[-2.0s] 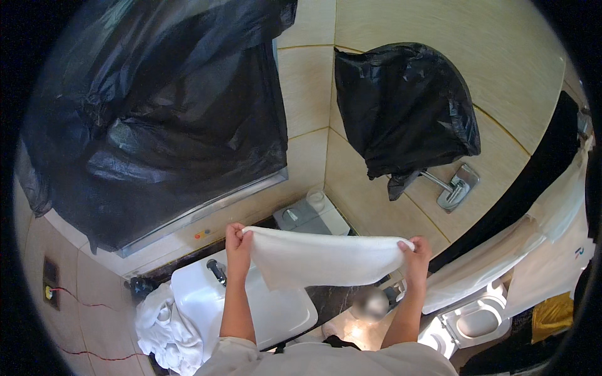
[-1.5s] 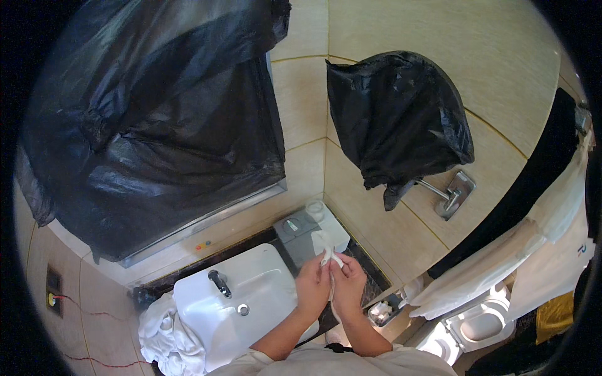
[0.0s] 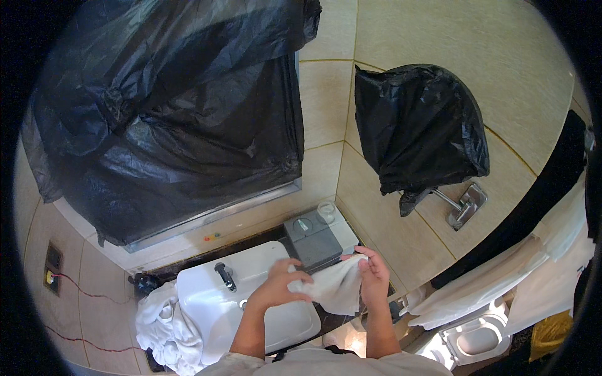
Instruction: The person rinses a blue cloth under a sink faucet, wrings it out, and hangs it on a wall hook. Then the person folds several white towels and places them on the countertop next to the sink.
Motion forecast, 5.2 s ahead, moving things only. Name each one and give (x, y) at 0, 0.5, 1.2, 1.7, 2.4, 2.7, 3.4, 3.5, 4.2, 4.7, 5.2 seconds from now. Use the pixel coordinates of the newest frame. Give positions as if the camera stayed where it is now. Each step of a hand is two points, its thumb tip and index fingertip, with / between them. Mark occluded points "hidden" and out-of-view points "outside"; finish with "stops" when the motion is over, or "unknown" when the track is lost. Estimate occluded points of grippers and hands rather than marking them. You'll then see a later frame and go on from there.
white towel: (335, 284) (348, 279) (364, 250) (352, 297) (345, 289) (343, 287) (344, 297) (345, 297) (350, 286) (352, 289) (347, 288)
left hand: (309, 300)/(312, 282) (316, 294)/(309, 283) (325, 257)/(330, 242) (333, 336)/(339, 330) (338, 302)/(333, 300) (333, 305)/(328, 305) (332, 313)/(320, 315) (335, 310)/(325, 314) (344, 298)/(334, 298) (333, 293)/(326, 286) (329, 294)/(321, 291)
right hand: (361, 260)/(356, 249) (385, 257)/(385, 244) (400, 243)/(400, 234) (381, 315)/(375, 311) (362, 289)/(367, 277) (361, 280)/(365, 274) (366, 301)/(376, 298) (364, 303)/(375, 300) (367, 294)/(379, 287) (363, 314)/(367, 313) (362, 288)/(364, 288)

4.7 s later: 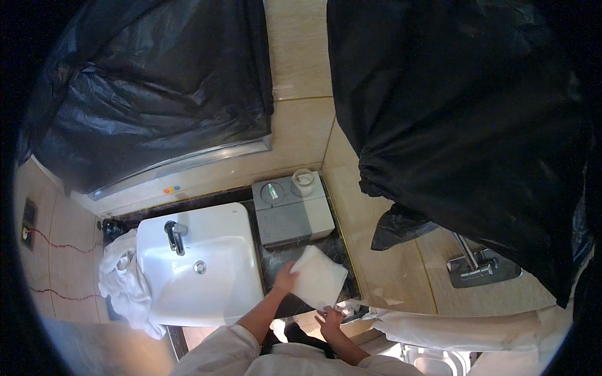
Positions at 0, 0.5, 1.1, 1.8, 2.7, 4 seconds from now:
white towel: hidden hidden hidden hidden (124, 285) (202, 342)
left hand: (296, 274)/(292, 265) (295, 273)/(287, 266) (306, 280)/(299, 280) (305, 291)/(307, 287) (130, 283)/(134, 284) (188, 357)/(192, 345)
right hand: (323, 307)/(328, 306) (331, 278)/(334, 276) (333, 288)/(334, 288) (313, 291)/(318, 274) (179, 312)/(176, 306) (212, 320)/(210, 313)

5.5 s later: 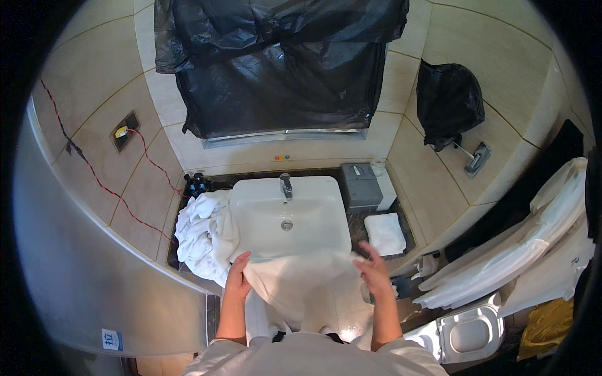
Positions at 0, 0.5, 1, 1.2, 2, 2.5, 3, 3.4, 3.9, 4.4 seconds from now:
white towel: (301, 282) (305, 273) (315, 274) (322, 272) (312, 272) (307, 283) (301, 311) (299, 307) (293, 314) (310, 277)
left hand: (248, 260)/(249, 252) (239, 268)/(235, 254) (251, 260)/(252, 253) (262, 263)/(261, 253) (246, 256)/(244, 255) (216, 244)/(219, 247) (295, 277)/(299, 275) (299, 294)/(303, 271) (298, 295)/(302, 273) (301, 269)/(295, 264)
right hand: (357, 263)/(361, 249) (369, 251)/(370, 245) (385, 260)/(387, 254) (385, 266)/(390, 255) (383, 262)/(385, 258) (392, 270)/(388, 270) (312, 286)/(306, 280) (309, 288)/(305, 265) (306, 291)/(294, 281) (317, 262)/(321, 257)

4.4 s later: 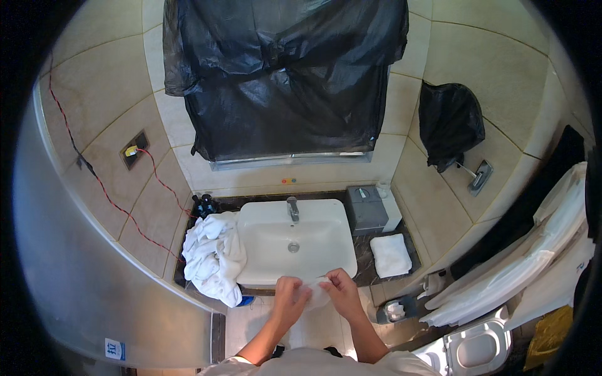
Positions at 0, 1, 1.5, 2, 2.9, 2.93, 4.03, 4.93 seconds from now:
white towel: (316, 299) (323, 303) (321, 300) (322, 292) (307, 304) (307, 305) (355, 307) (402, 249)
left hand: (307, 291)/(301, 286) (289, 305)/(290, 301) (289, 298)/(291, 289) (306, 303)/(307, 294) (281, 288)/(282, 276) (283, 290)/(280, 278) (331, 306)/(338, 295) (385, 245)/(386, 237)
right hand: (322, 284)/(326, 280) (352, 290)/(357, 288) (354, 279)/(358, 280) (359, 274)/(357, 275) (335, 294)/(331, 286) (335, 293)/(332, 285) (376, 308)/(377, 296) (415, 267)/(418, 261)

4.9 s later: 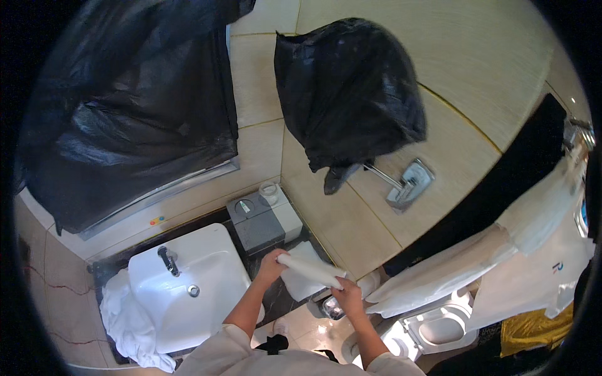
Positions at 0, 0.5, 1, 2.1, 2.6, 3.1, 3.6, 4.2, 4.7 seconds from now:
white towel: (311, 270) (305, 276) (301, 269) (302, 268) (302, 268) (302, 271) (304, 273) (301, 271) (297, 274)
left hand: (289, 268)/(289, 257) (286, 268)/(280, 264) (294, 272)/(296, 258) (286, 332)/(286, 323) (291, 330)/(291, 323) (301, 313)/(302, 300) (302, 316)/(305, 301) (294, 330)/(293, 319) (232, 348)/(226, 340)
right hand: (334, 289)/(336, 281) (316, 290)/(330, 285) (315, 282)/(320, 270) (321, 278)/(325, 275) (320, 278)/(321, 278) (326, 283)/(327, 280) (335, 290)/(347, 285) (290, 269)/(292, 255) (224, 349)/(219, 345)

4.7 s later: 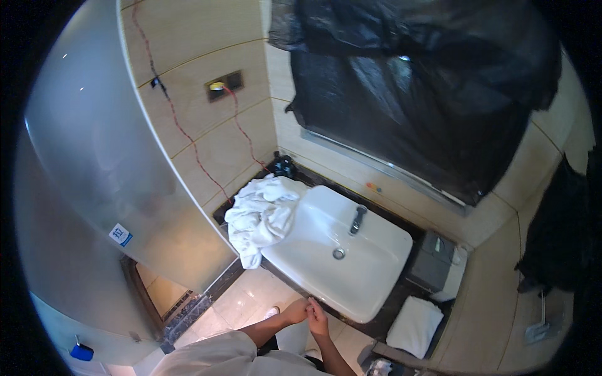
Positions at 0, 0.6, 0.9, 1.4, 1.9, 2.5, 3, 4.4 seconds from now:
white towel: hidden (264, 227) (269, 229) (282, 242) (277, 244) (284, 251) (283, 233) (319, 310)
left hand: (311, 311)/(315, 303) (279, 251)/(277, 247) (279, 258)/(281, 261) (263, 230)/(257, 222) (287, 241)/(287, 243) (289, 218)/(292, 213) (276, 246)/(281, 252) (282, 295)/(301, 292)
right hand: (311, 307)/(311, 301) (287, 258)/(283, 258) (306, 249)/(298, 247) (308, 248)/(310, 245) (296, 253)/(300, 244) (312, 262)/(315, 258) (305, 248)/(302, 247) (375, 328)/(365, 314)

